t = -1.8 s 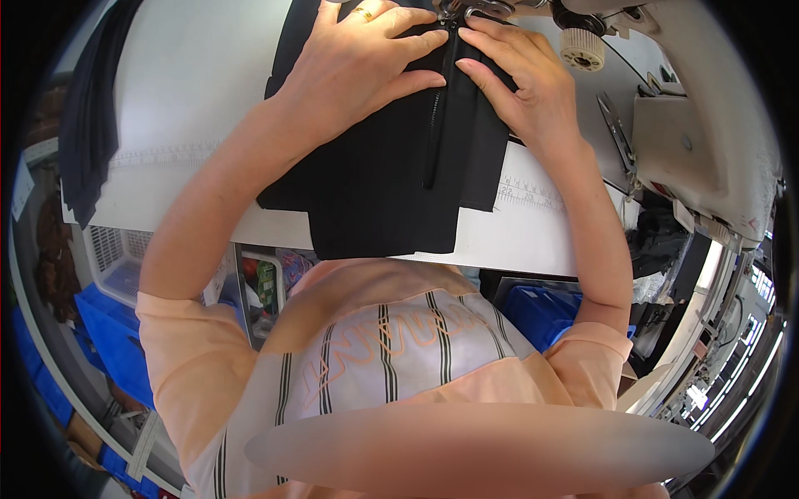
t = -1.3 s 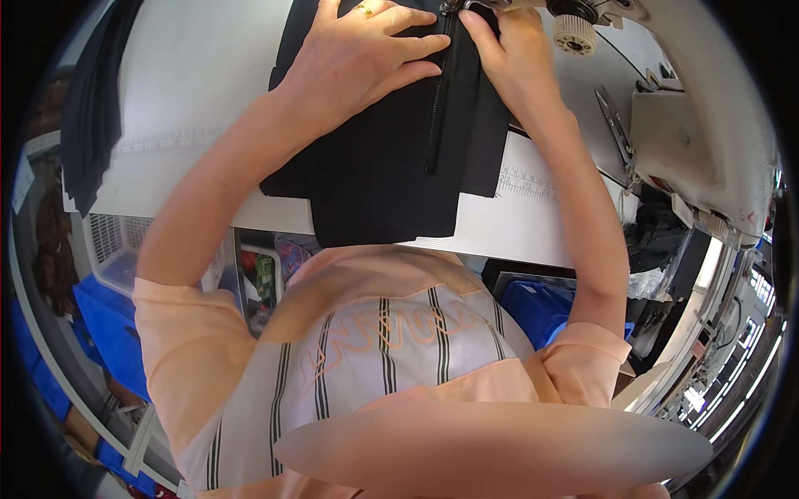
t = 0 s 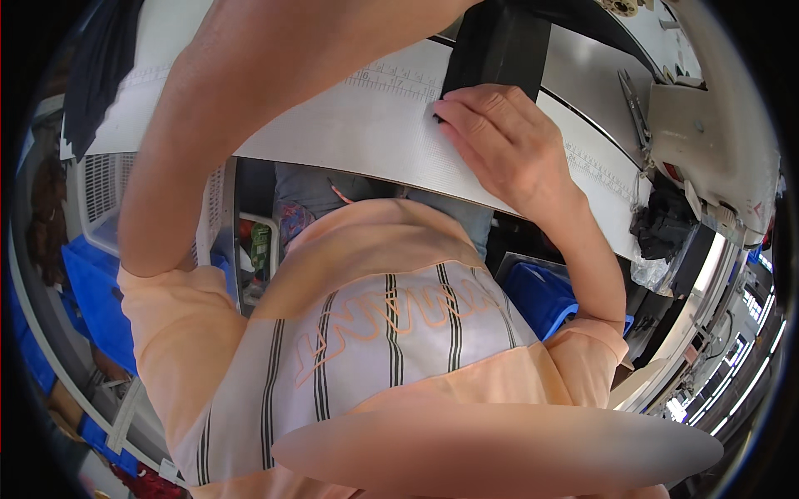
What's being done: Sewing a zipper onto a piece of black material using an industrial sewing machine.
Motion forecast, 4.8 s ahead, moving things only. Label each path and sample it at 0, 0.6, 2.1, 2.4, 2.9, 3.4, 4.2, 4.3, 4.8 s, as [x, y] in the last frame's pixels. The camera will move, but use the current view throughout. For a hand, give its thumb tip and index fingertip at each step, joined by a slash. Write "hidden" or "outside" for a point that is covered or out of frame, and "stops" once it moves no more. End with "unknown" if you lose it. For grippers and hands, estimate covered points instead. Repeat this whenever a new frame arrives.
black fabric panel with zipper: [497, 44] [492, 52] [421, 53] [422, 53] [417, 50] [428, 52] [432, 65] stops
left hand: outside [462, 1]/outside [397, 142]/[434, 119] [396, 157]/[441, 124] [425, 187]/[433, 125] [432, 84]/[458, 38] [437, 52]/[460, 20] [445, 43]/[466, 14] [446, 55]/[467, 21]
right hand: [452, 120]/[452, 106] [464, 132]/[462, 121] [424, 193]/[437, 161] [429, 207]/[436, 177] [477, 149]/[461, 113] [471, 156]/[455, 115] stops

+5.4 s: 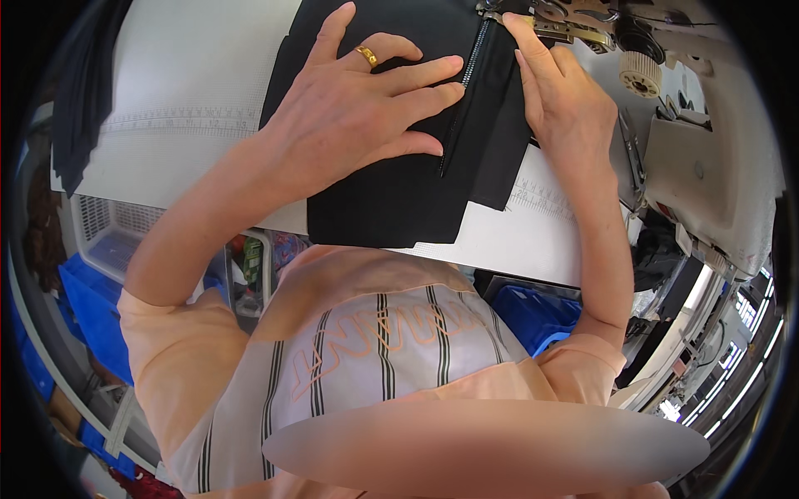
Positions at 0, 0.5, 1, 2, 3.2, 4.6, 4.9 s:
black fabric panel with zipper: [412, 119] [413, 112] [416, 97] [420, 66] [421, 51] [429, 23] [436, 7]
left hand: [416, 143]/[450, 90] [421, 137]/[456, 82] [418, 134]/[453, 85] [437, 94]/[464, 48] [442, 69]/[460, 29] [426, 113]/[452, 68] [444, 82]/[459, 37]
right hand: [529, 70]/[517, 24] [522, 55]/[500, 17] [458, 195]/[449, 156] [474, 149]/[455, 117] [481, 120]/[464, 85] [485, 108]/[475, 82] [490, 84]/[480, 58]

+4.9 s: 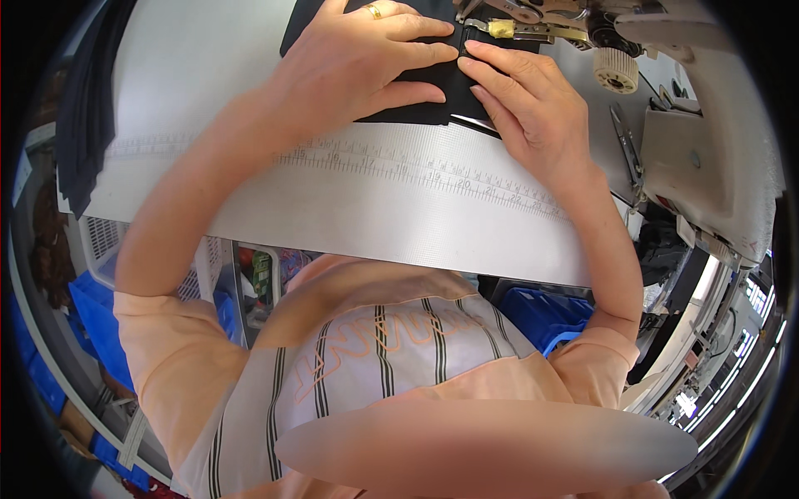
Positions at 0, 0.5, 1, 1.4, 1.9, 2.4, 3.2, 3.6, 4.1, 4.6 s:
black fabric panel with zipper: [418, 19] [424, 12] [425, 5] [421, 5] outside outside [526, 63] [519, 61] [521, 60] [495, 101]
left hand: [432, 92]/[443, 47] [428, 100]/[454, 54] [434, 96]/[449, 47] [429, 87]/[459, 49] [433, 75]/[460, 39] [438, 87]/[462, 46] [395, 49]/[431, 21] [402, 45]/[431, 30] [401, 44]/[426, 29] [370, 131]/[400, 102]
right hand: [478, 90]/[466, 65] [478, 91]/[471, 71] [508, 71]/[503, 55] [480, 82]/[475, 52] [497, 79]/[492, 46] unknown

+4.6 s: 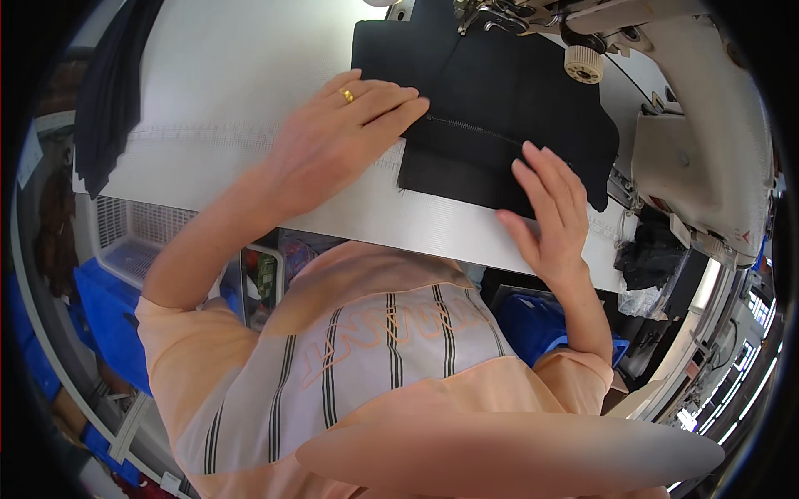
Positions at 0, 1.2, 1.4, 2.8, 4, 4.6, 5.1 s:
black fabric panel with zipper: [493, 106] [515, 94] [509, 93] [526, 56] [535, 69] [525, 58] [525, 55]
left hand: [380, 131]/[408, 106] [407, 121]/[442, 109] [406, 116]/[437, 100] [429, 56]/[451, 42] [424, 54]/[444, 39] [428, 53]/[449, 39] [431, 54]/[453, 39]
right hand: [496, 218]/[507, 173] [633, 114]/[623, 105] [624, 85]/[598, 81] [761, 251]/[756, 247] [757, 265]/[756, 250] [752, 264]/[754, 245] [753, 252]/[750, 240]

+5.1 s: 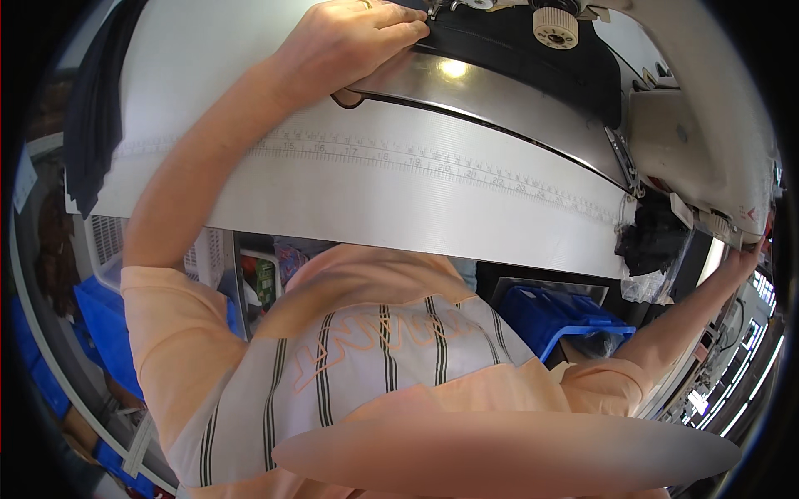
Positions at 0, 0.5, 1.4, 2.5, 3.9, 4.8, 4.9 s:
black fabric panel with zipper: [502, 35] [502, 37] [499, 28] [501, 27] [509, 39] [467, 130] [469, 130]
left hand: [403, 43]/[424, 26] [409, 45]/[431, 32] [407, 55]/[431, 36] [401, 59]/[431, 40] [408, 49]/[425, 32] [416, 82]/[427, 38] [414, 89]/[422, 39]
right hand: [757, 230]/[753, 218] [746, 249]/[754, 237] [455, 70]/[448, 45] [475, 65]/[453, 41] [583, 39]/[599, 40] [777, 257]/[775, 248] [778, 237]/[773, 229]

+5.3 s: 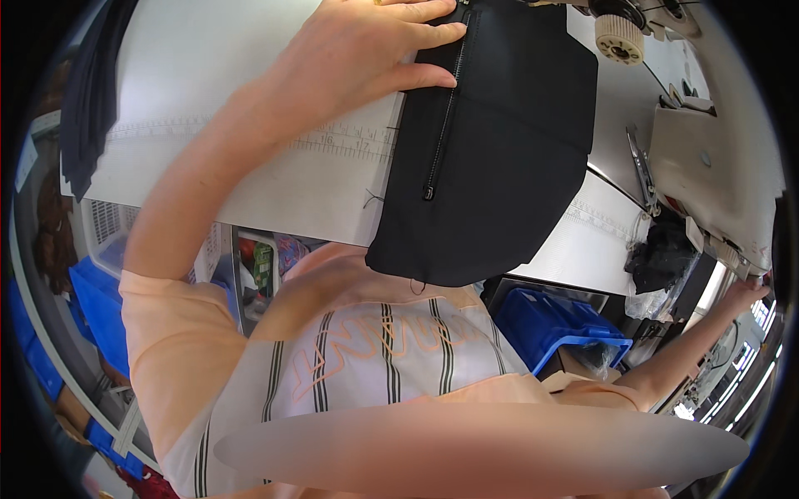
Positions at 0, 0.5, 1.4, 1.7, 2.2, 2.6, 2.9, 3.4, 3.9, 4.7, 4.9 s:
black fabric panel with zipper: [489, 131] [483, 135] [489, 128] [487, 129] [487, 128] [490, 129] [491, 126] [488, 119] [495, 117] [495, 123] [495, 112]
left hand: [443, 84]/[455, 27] [439, 80]/[452, 23] [438, 82]/[450, 27] [432, 77]/[453, 30] [431, 82]/[456, 39] [433, 79]/[461, 36] [430, 75]/[458, 32] [430, 73]/[457, 30] [394, 140]/[427, 71] [359, 200]/[401, 195] [367, 206]/[398, 200]
right hand: [768, 282]/[763, 261] [769, 276]/[766, 258] [749, 274]/[750, 257] [578, 146]/[596, 95] [450, 97]/[505, 6] [455, 92]/[497, 7] [482, 71]/[508, 1] [502, 52]/[486, 9] [467, 251]/[480, 181] [469, 135]/[474, 125] [452, 139]/[455, 137]

